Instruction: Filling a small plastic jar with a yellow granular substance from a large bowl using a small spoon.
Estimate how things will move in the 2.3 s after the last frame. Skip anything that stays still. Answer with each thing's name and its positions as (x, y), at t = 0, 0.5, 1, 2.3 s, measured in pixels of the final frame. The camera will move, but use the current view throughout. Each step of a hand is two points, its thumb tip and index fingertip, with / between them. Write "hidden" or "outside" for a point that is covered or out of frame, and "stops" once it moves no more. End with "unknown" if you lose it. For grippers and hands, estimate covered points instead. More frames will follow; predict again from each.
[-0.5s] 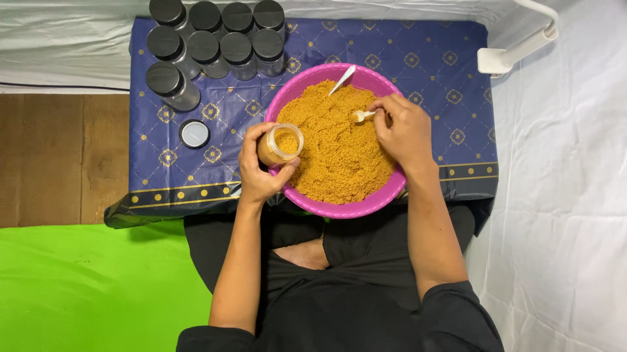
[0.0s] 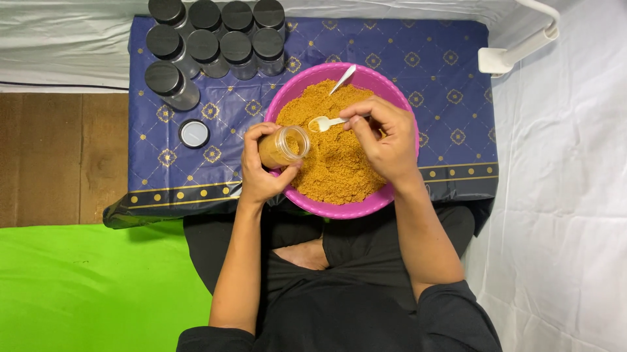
small white plastic spoon: (330, 122) (359, 103) (368, 116) (370, 112)
right hand: (356, 118)/(340, 114) (384, 105)/(367, 101) (383, 113)/(374, 113) (386, 110)/(377, 111)

